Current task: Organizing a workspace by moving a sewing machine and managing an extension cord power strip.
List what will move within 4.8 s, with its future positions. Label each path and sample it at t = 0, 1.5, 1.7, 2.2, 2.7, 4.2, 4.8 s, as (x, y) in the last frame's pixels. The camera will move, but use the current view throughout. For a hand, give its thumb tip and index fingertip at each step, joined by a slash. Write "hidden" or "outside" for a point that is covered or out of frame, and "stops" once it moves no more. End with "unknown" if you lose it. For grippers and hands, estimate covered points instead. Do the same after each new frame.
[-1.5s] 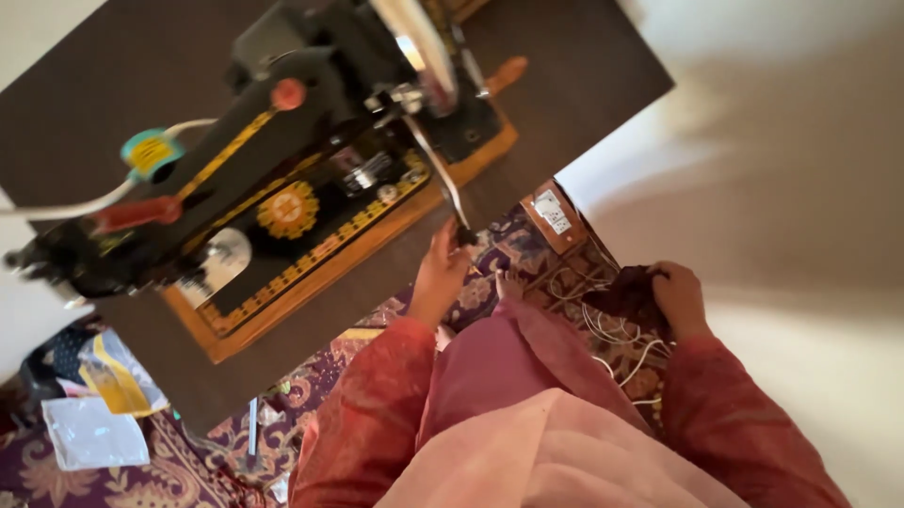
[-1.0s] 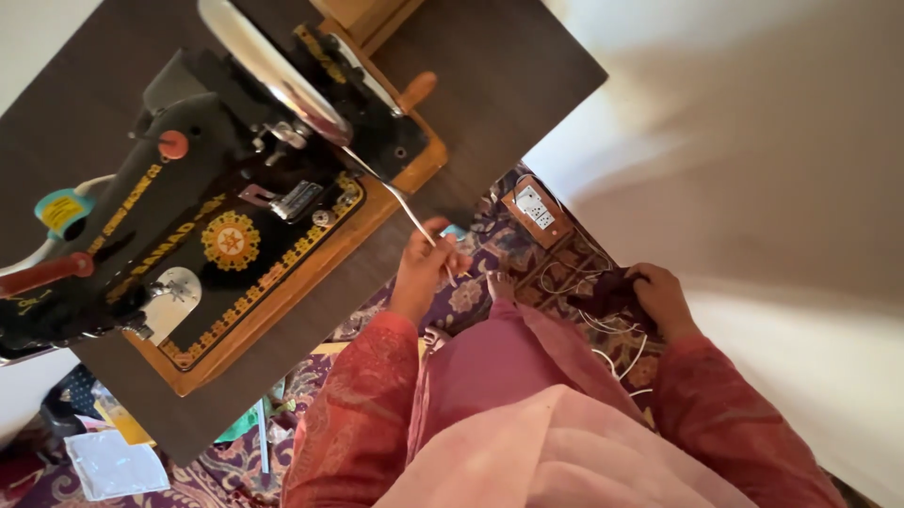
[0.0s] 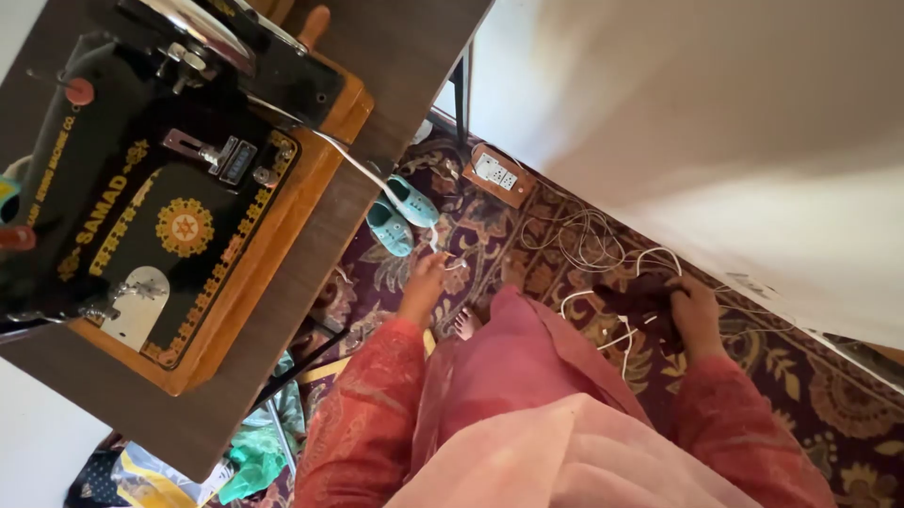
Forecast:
maroon cloth: (640, 298) (532, 317) (560, 312) (576, 310) (580, 315) (198, 378) (197, 322)
white lamp cable: (370, 176) (392, 210) stops
left hand: (439, 263)/(440, 253) (525, 309)/(502, 288) (554, 316)/(523, 281) (578, 309)/(541, 270) (574, 319)/(540, 274) (403, 401)/(386, 390) (405, 387)/(389, 374)
right hand: (675, 290)/(667, 279) (528, 322)/(505, 286) (544, 290)/(528, 268) (554, 259)/(536, 266) (556, 281)/(531, 271) (298, 314)/(258, 320) (343, 253)/(314, 223)

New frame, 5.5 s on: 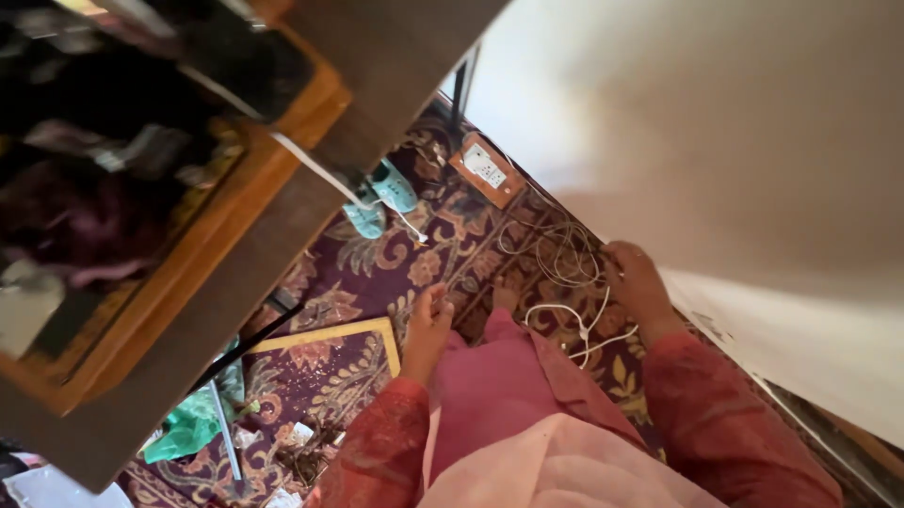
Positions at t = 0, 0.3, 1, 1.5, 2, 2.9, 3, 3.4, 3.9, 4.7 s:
black foot pedal with cord: hidden hidden (443, 198) (443, 198) (437, 194) (464, 259) (463, 258) (463, 258) (464, 258) (476, 255)
beige fabric strip: hidden hidden (469, 208) (469, 208) (468, 213) (499, 267) (499, 267) (499, 267) (499, 267) (502, 281)
left hand: (451, 305)/(443, 286) (473, 315)/(468, 299) (465, 322)/(461, 313) (457, 334)/(451, 326) (461, 310)/(458, 293) (457, 270)/(448, 268) (462, 267)/(452, 266) (467, 265)/(455, 262) (476, 263)/(446, 260) (480, 261)/(457, 256)
right hand: (609, 263)/(607, 245) (567, 296)/(566, 284) (514, 293)/(511, 290) (484, 269)/(484, 246) (498, 283)/(499, 280) (526, 254)/(529, 248) (509, 235)/(511, 220) (505, 227)/(506, 219) (489, 217)/(505, 211) (504, 276)/(505, 281)

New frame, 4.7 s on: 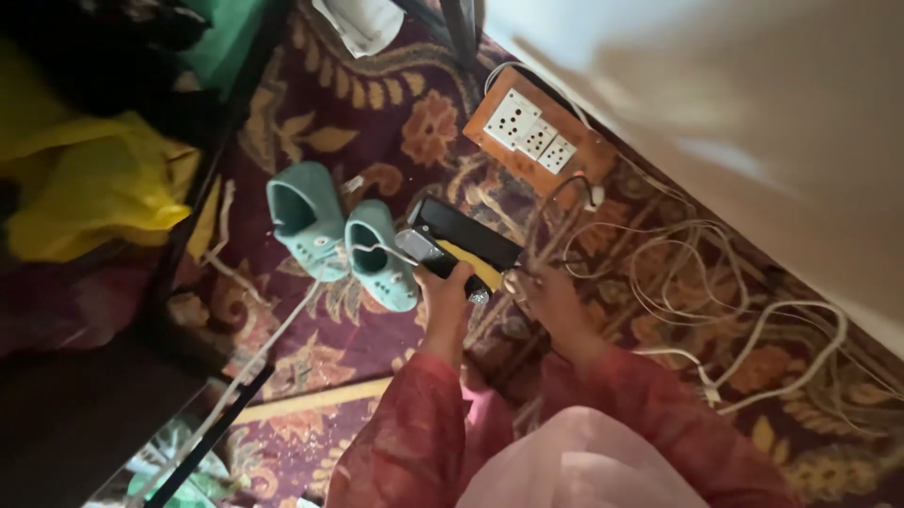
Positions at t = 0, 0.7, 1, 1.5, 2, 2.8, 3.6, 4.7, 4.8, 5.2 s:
black foot pedal with cord: (458, 250) (372, 361) outside outside outside outside outside outside hidden hidden
beige fabric strip: (516, 279) (601, 308) (607, 290) (605, 313) outside outside stops
left hand: (468, 262)/(427, 251) (398, 390)/(351, 374) outside outside outside outside outside unknown
right hand: (517, 276)/(520, 280) (833, 279)/(786, 277) (744, 197)/(717, 181) outside/(613, 479) outside outside unknown

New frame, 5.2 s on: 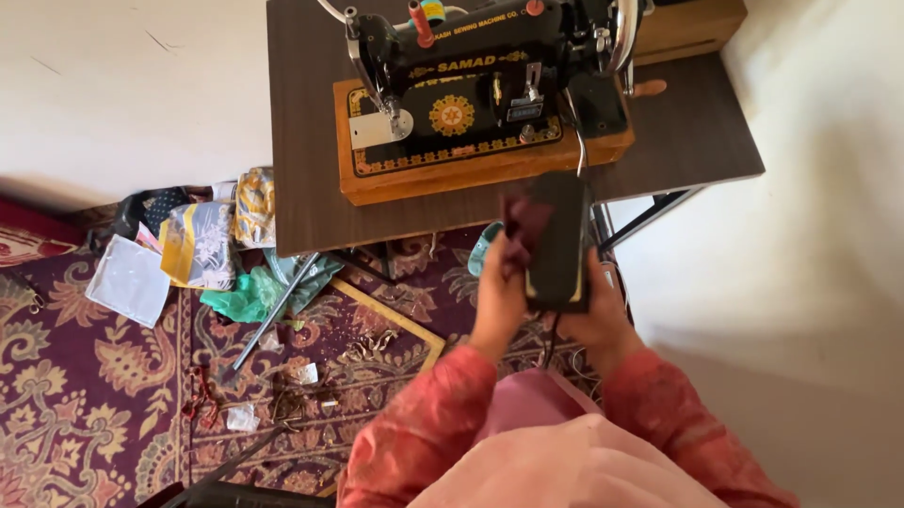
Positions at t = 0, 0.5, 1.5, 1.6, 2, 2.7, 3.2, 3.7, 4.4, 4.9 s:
maroon cloth: (523, 229) (471, 238) (616, 318) (569, 368) (562, 232) (563, 238) (589, 226) (549, 299) (559, 312) (568, 319)
black foot pedal with cord: (558, 243) (565, 231) (578, 227) (584, 229) (549, 307) (630, 200) (681, 175) (794, 98) (651, 118) (623, 111)
left hand: (516, 265)/(505, 228) (470, 268)/(482, 217) (577, 339)/(583, 296) (551, 366)/(548, 351) (510, 233)/(532, 204) (557, 268)/(545, 234) (599, 278)/(594, 270) (541, 343)/(540, 337) (543, 357)/(540, 357) (553, 362)/(544, 361)
right hand: (561, 291)/(553, 251) (585, 248)/(562, 233) (599, 257)/(538, 257) (617, 245)/(561, 237) (589, 292)/(561, 294) (650, 232)/(601, 210) (689, 222)/(641, 196) (801, 149)/(729, 125) (669, 141)/(638, 146) (635, 123)/(631, 119)

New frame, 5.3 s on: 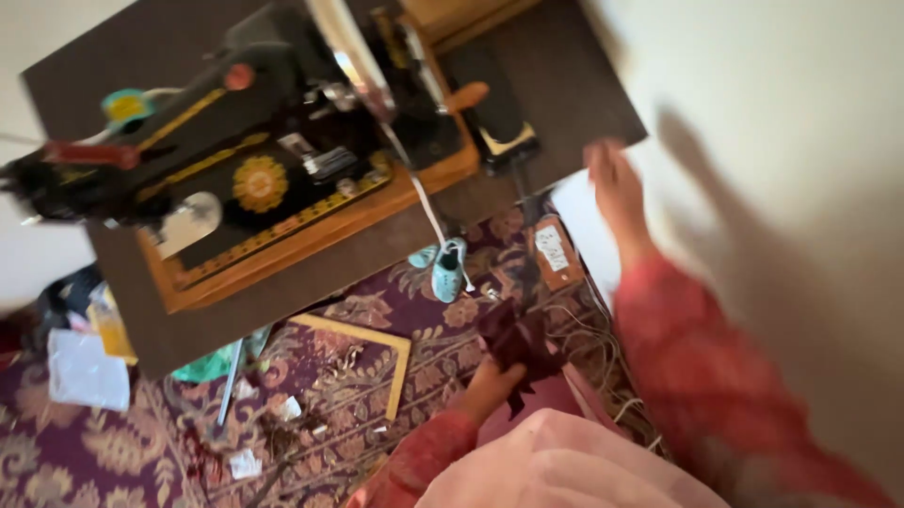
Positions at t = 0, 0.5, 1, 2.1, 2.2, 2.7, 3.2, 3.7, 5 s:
maroon cloth: (514, 339) (491, 296) (478, 281) (559, 397) (532, 394) (451, 389) (363, 280) (286, 155) (288, 180)
black foot pedal with cord: (493, 106) (493, 106) (493, 106) (493, 106) (493, 106) (493, 106) (493, 106) (493, 106) (518, 63)
left hand: (520, 369)/(524, 359) (503, 316)/(503, 317) (492, 298)/(491, 293) (566, 431)/(565, 398) (549, 426)/(544, 397) (455, 418)/(447, 390) (369, 315)/(318, 286) (323, 192)/(283, 166) (530, 82)/(511, 102)
right hand: (593, 162)/(586, 173) (544, 395)/(542, 382) (577, 398)/(581, 404) (627, 339)/(613, 358) (638, 334)/(626, 350) (637, 299)/(610, 303) (617, 278)/(612, 294) (601, 258)/(580, 261) (533, 121)/(567, 49)

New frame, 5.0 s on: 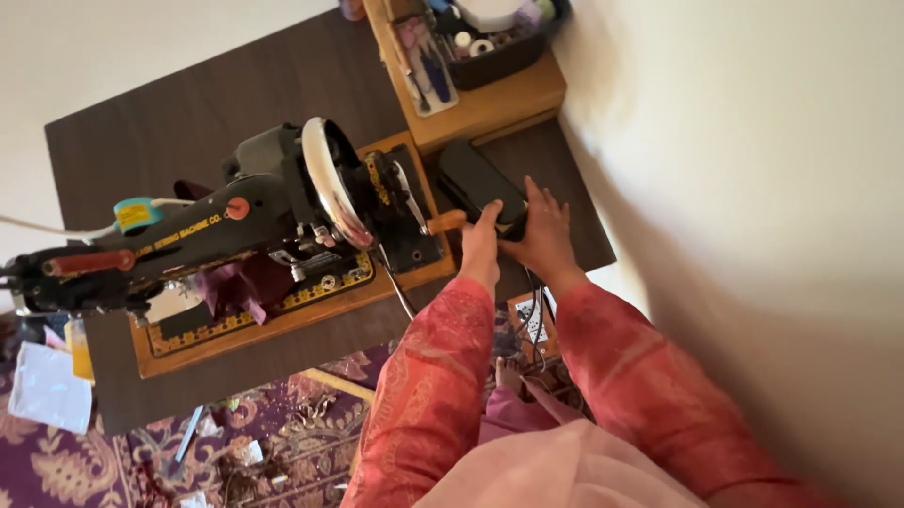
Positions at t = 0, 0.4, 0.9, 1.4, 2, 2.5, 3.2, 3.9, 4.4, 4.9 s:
black foot pedal with cord: (482, 189) (525, 208) (542, 301) (429, 427) (351, 419) (395, 453) (360, 423) outside (338, 450) (379, 414)
left hand: (496, 201)/(482, 207) (498, 205)/(498, 203) (496, 292)/(540, 272) (376, 440)/(425, 387) outside/(430, 502) outside outside/(357, 490) outside (366, 488)/(377, 481) outside
right hand: (496, 240)/(531, 179) (536, 242)/(563, 201) (607, 333)/(585, 301) (526, 479)/(495, 404) (434, 458)/(387, 445) (419, 459)/(406, 416) (411, 435)/(383, 406) outside (399, 473)/(375, 437) (411, 431)/(395, 408)

